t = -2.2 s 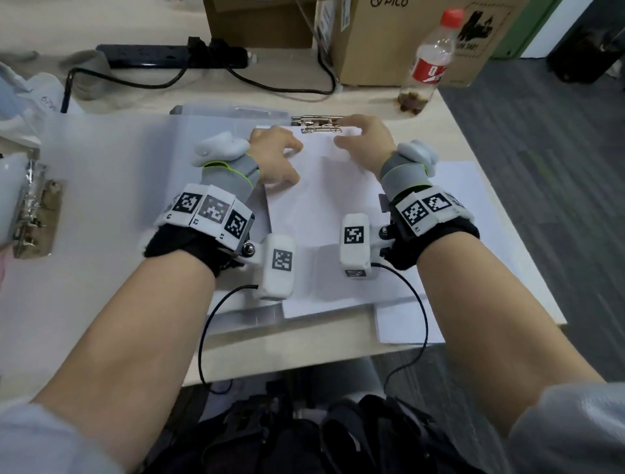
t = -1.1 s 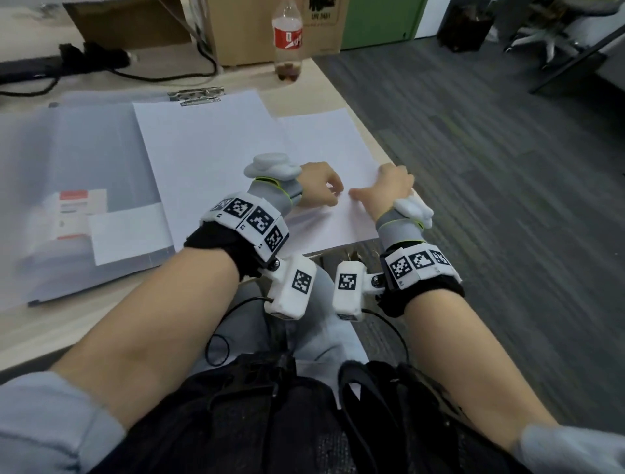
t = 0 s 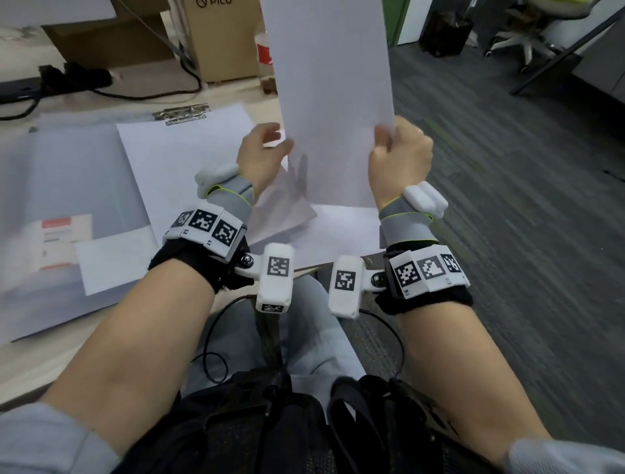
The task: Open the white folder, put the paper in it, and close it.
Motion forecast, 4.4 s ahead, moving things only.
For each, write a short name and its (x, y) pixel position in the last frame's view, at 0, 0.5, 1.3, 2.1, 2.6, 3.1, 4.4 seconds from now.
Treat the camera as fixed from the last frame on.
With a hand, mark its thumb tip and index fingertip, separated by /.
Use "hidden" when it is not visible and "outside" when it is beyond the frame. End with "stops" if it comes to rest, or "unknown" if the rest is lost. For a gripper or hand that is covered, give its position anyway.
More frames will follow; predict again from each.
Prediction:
translucent white clip folder: (63, 200) (63, 200) (63, 200) (138, 151) (141, 154) (135, 139) (139, 154)
white paper sheets: (332, 98) (242, 52) (83, 124) (19, 212) (21, 214) (17, 229) (25, 235)
left hand: (289, 138)/(280, 128) (127, 46)/(132, 62) outside outside outside outside outside
right hand: (387, 137)/(379, 140) (291, 83)/(288, 76) (137, 168)/(148, 160) (50, 217)/(109, 190) (61, 226)/(102, 206) (18, 249)/(59, 174) outside/(4, 185)

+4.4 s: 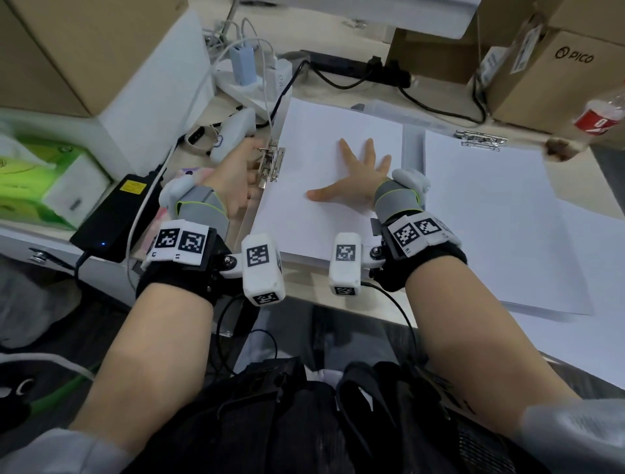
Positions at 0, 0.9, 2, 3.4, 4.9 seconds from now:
translucent white clip folder: (412, 156) (414, 160) (480, 206) (572, 193) (539, 172)
translucent white clip folder: hidden hidden hidden (408, 140) (401, 113)
white paper sheets: (327, 181) (329, 183) (398, 212) hidden hidden
left hand: (267, 145)/(274, 161) (267, 183)/(276, 170) (422, 108)/(454, 102) (453, 173)/(458, 159) (392, 156)/(393, 149)
right hand: (306, 196)/(343, 142) (306, 198)/(342, 142) (423, 181)/(444, 106) (552, 223)/(569, 252) (524, 203)/(530, 204)

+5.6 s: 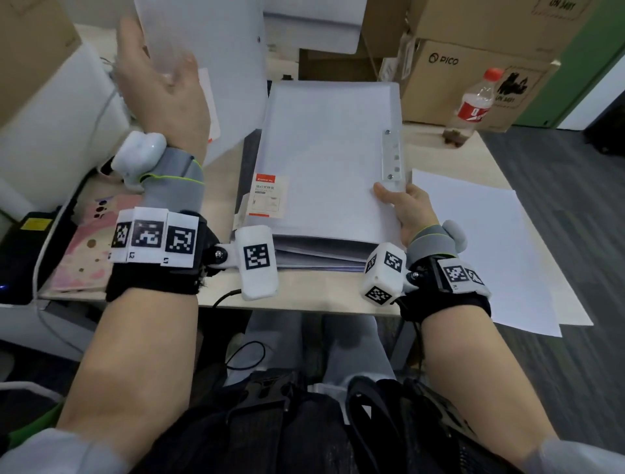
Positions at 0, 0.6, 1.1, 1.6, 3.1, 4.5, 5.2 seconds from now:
translucent white clip folder: (327, 161) (303, 160) stops
translucent white clip folder: (210, 59) (293, 93) (378, 166) (400, 194) (284, 176) stops
left hand: (184, 53)/(170, 23) (242, 85)/(235, 61) (325, 170)/(322, 156) (339, 195)/(320, 169) (161, 156)/(178, 147) (180, 184)/(189, 183) (172, 137)/(182, 163)
right hand: (369, 189)/(375, 186) (390, 182)/(407, 200) (442, 201)/(454, 199) (493, 206)/(491, 212) (266, 190)/(318, 172) (253, 169)/(295, 149) (255, 170)/(296, 150)

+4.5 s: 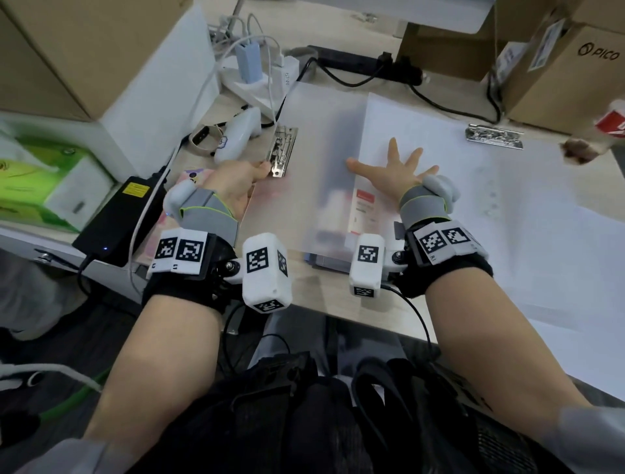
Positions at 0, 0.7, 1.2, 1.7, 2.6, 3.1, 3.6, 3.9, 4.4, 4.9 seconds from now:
translucent white clip folder: (376, 176) (377, 177) (373, 177) (372, 171) (344, 181) (344, 173) (345, 163) (355, 158) (352, 155) (357, 164)
left hand: (268, 167)/(276, 167) (274, 119)/(277, 148) (284, 99)/(294, 128) (357, 109)/(338, 123) (471, 127)/(473, 131) (467, 132)/(468, 129) (478, 136)/(471, 136) (531, 112)/(529, 118) (534, 130)/(532, 139) (533, 131)/(531, 135)
right hand: (345, 162)/(390, 143) (347, 164)/(391, 145) (345, 163)/(391, 145) (383, 165)/(412, 147) (463, 183)/(483, 157) (462, 183)/(481, 160) (464, 185)/(481, 163) (470, 183)/(484, 160) (475, 181)/(485, 160) (494, 189)/(498, 178)

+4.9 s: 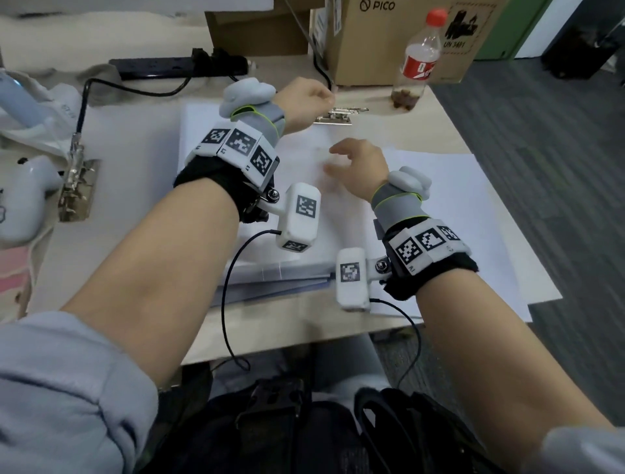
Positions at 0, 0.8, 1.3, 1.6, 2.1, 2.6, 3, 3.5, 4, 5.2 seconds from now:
white paper sheets: hidden (438, 230) (442, 226) (439, 230) (440, 229) (439, 229) (456, 228) (515, 210) (567, 130) (234, 89)
left hand: (333, 99)/(337, 102) (437, 229)/(449, 223) (476, 218)/(461, 234) (483, 229)/(474, 238) (473, 238)/(471, 240) (474, 240)/(471, 247) (471, 220)/(471, 222) (557, 199)/(573, 211) (463, 116)/(468, 120) (120, 115)/(122, 106)
right hand: (325, 164)/(329, 151) (463, 259)/(501, 254) (491, 231)/(481, 230) (469, 238)/(469, 231) (466, 245)/(468, 233) (471, 250)/(474, 240) (502, 251)/(496, 235) (562, 233)/(564, 218) outside (264, 167)/(276, 149)

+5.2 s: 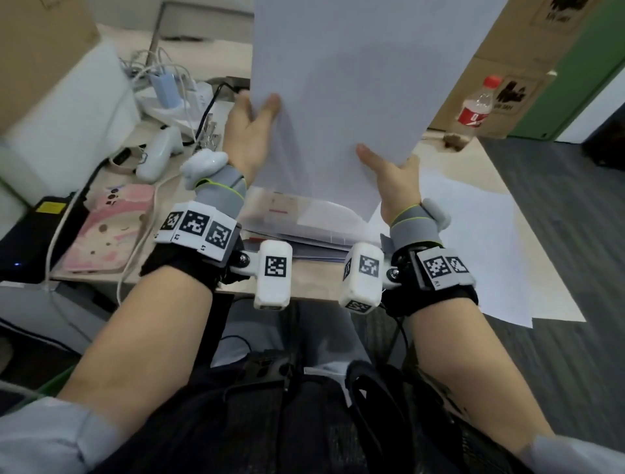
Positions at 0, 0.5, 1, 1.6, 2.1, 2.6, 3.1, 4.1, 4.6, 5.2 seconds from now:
translucent white clip folder: (327, 210) (372, 161) (344, 157) (346, 158) (342, 150) (337, 151) (335, 154) (342, 163) (341, 167) (336, 195)
white paper sheets: (352, 93) (299, 128) (261, 156) (259, 166) (258, 163) (257, 162) (253, 168) (257, 171) (254, 171) (251, 169)
left hand: (272, 97)/(270, 93) (205, 131)/(210, 143) (194, 166)/(188, 166) (196, 183)/(199, 179) (219, 150)/(203, 150) (228, 124)/(222, 136) (197, 141)/(205, 147) (208, 174)/(211, 173) (206, 167)/(206, 165) (351, 171)/(346, 163)
right hand: (355, 151)/(369, 139) (325, 160)/(334, 162) (299, 168)/(320, 174) (289, 178)/(321, 171) (267, 164)/(301, 139) (244, 179)/(272, 137) (241, 182)/(273, 139) (242, 187)/(275, 140) (254, 187)/(280, 146) (377, 190)/(380, 180)

